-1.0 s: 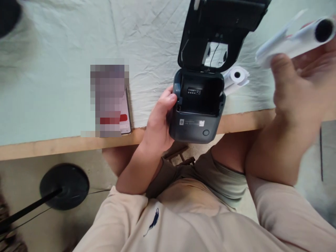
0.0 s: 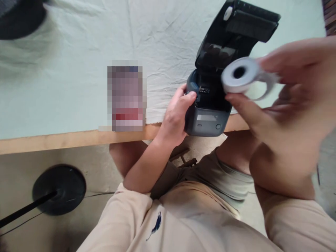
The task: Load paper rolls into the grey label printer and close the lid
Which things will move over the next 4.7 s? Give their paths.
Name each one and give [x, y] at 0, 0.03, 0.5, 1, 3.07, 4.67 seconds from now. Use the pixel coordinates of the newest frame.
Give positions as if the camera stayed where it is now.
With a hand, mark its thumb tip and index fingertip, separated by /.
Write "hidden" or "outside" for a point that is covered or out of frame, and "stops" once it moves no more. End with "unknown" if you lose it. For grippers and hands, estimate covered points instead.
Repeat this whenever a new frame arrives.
white paper roll with wide black core: [275, 60] [274, 61] [262, 68] [262, 68] [262, 68] [305, 57]
white paper roll with narrow core: [229, 79] [229, 79] [215, 96] [213, 107] [271, 82] [242, 85]
left hand: [196, 88]/[201, 86] [196, 87]/[201, 85] [201, 84]/[202, 88] [214, 111]/[202, 85] [197, 89]/[199, 85] [199, 89]/[200, 85]

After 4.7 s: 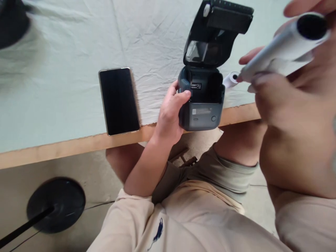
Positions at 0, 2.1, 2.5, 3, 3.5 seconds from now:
grey label printer: [202, 96] [203, 102] [198, 102] [202, 102] [201, 96]
white paper roll with wide black core: [284, 46] [205, 122] [206, 92] [209, 92] [268, 57]
left hand: [190, 86]/[191, 82] [177, 92]/[181, 75] [168, 85]/[184, 74] [195, 92]/[189, 76] [185, 86]/[187, 75]
right hand: [246, 79]/[266, 15] [210, 116]/[210, 70] [245, 44]/[245, 31] [205, 105]/[208, 85] [252, 72]/[268, 50]

